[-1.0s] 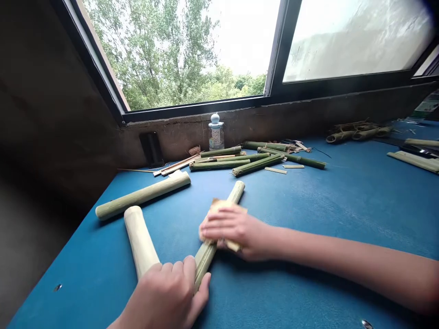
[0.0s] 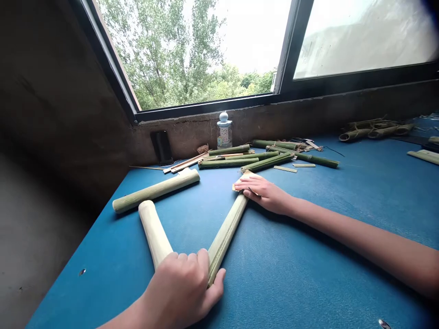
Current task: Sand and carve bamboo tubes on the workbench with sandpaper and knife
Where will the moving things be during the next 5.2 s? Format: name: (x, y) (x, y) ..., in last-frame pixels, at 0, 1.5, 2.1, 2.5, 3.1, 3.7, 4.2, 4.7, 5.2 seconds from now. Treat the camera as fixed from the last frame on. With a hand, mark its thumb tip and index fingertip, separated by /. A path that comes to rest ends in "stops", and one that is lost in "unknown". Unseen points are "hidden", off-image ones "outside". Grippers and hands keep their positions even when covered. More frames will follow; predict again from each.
tan sandpaper sheet: (247, 181) (252, 182) (252, 196) (250, 193) (241, 211) (232, 277) (247, 197) (244, 201) (241, 209)
long pale green bamboo tube: (228, 228) (236, 233) (238, 238) (235, 237) (224, 271) (225, 276) (219, 257) (223, 252) (237, 241)
thick olive green bamboo tube: (156, 190) (156, 190) (160, 183) (189, 176) stops
short cream peeled bamboo tube: (156, 235) (156, 235) (156, 235) (156, 235) (156, 235) (197, 197) (194, 183) stops
right hand: (242, 194)/(231, 191) (244, 197)/(235, 199) (244, 213)/(234, 215) (245, 208)/(234, 210) (240, 233)/(227, 231) (232, 301)/(209, 289) (243, 202)/(234, 203) (237, 215)/(226, 212) (238, 219)/(233, 226)

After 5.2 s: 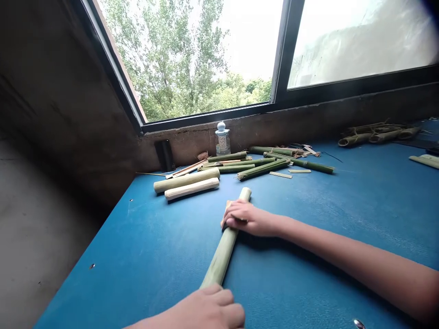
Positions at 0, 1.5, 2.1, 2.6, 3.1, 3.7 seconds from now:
tan sandpaper sheet: (231, 213) (225, 231) (231, 208) (230, 202) (227, 229) (233, 209)
long pale green bamboo tube: (227, 243) (230, 248) (216, 233) (220, 241) (219, 238) (222, 240)
left hand: outside outside/(241, 327) (231, 298)/(229, 304) outside/(224, 327) (250, 316)/(233, 304) outside/(230, 327)
right hand: (227, 222)/(224, 229) (229, 238)/(221, 241) (230, 228)/(220, 223) (229, 221)/(215, 218) (229, 237)/(211, 236) (230, 223)/(220, 220)

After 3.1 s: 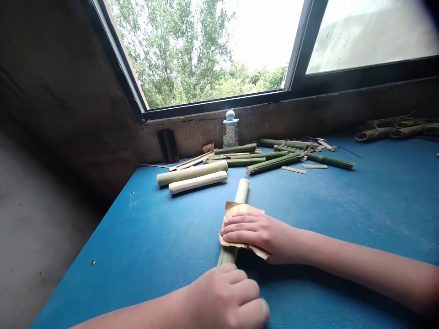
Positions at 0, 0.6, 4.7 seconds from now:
tan sandpaper sheet: (241, 228) (248, 206) (250, 190)
left hand: outside/(253, 315) outside unknown
right hand: (244, 237)/(224, 235) (245, 221)/(233, 218) (248, 206)/(233, 198)

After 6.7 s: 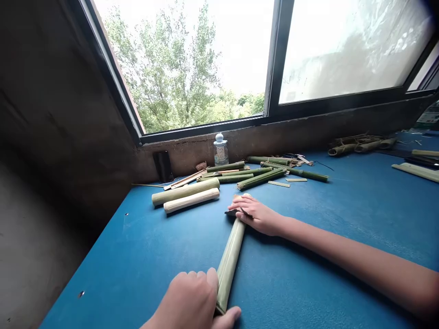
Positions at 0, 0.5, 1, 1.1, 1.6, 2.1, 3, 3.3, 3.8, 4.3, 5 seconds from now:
tan sandpaper sheet: (239, 205) (220, 273) (224, 255) (224, 251) (227, 237) (236, 214) (231, 223) (243, 191) (238, 199) (235, 207) (234, 208)
long pale green bamboo tube: (232, 250) (246, 237) (243, 225) (243, 222) (240, 213) (240, 222) (239, 222) (247, 228) (242, 224) stops
left hand: (232, 313)/(208, 304) (156, 176)/(152, 179) (170, 164)/(162, 163) (170, 164)/(162, 163) (166, 168)/(162, 167) (160, 166)/(160, 168) unknown
right hand: (234, 220)/(225, 218) (228, 317)/(208, 303) unknown

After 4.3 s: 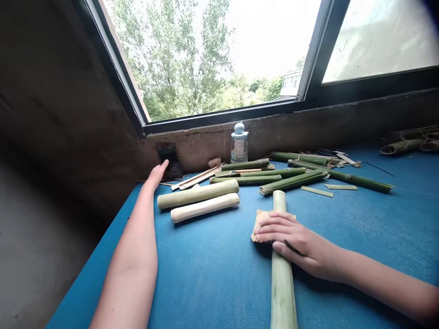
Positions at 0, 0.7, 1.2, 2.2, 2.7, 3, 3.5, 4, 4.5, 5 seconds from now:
tan sandpaper sheet: (270, 226) (267, 227) (265, 239) (262, 253) (264, 266) (271, 220) (269, 230) (273, 214) (269, 235) (270, 239)
long pale green bamboo tube: (282, 260) (280, 256) (280, 255) (276, 252) (277, 251) (281, 257) (281, 262) (285, 258) stops
left hand: (167, 160)/(167, 163) (174, 166)/(176, 168) (175, 170)/(175, 171) (174, 172)/(173, 171) (175, 171)/(175, 170) (175, 169)/(176, 170) (175, 170)/(176, 171) (170, 165)/(172, 166) stops
right hand: (273, 247)/(255, 242) (271, 248)/(252, 240) (274, 260)/(253, 255) (274, 281)/(248, 266) (277, 303)/(248, 283) (276, 246)/(255, 239) (276, 254)/(255, 245) (278, 242)/(259, 237) (278, 259)/(256, 251) (279, 266)/(257, 259)

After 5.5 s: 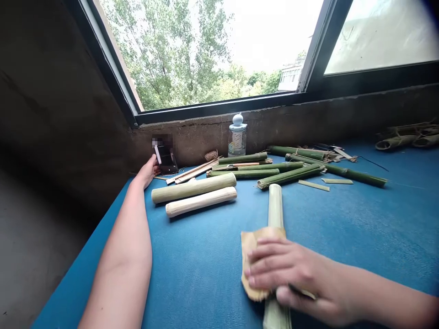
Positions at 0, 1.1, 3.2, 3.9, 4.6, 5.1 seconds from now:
tan sandpaper sheet: (262, 260) (264, 245) (256, 285) (273, 244) (267, 280) (268, 292)
long pale green bamboo tube: (276, 255) (279, 255) (279, 237) (282, 238) (276, 252) (279, 250)
left hand: (160, 157)/(165, 162) (163, 160)/(165, 162) (144, 154)/(153, 160) (136, 160)/(140, 162) (167, 162)/(167, 166) (165, 160)/(166, 165)
right hand: (277, 286)/(250, 276) (276, 275)/(250, 265) outside/(241, 324) (289, 305)/(255, 277) (283, 316)/(252, 292) (295, 325)/(260, 303)

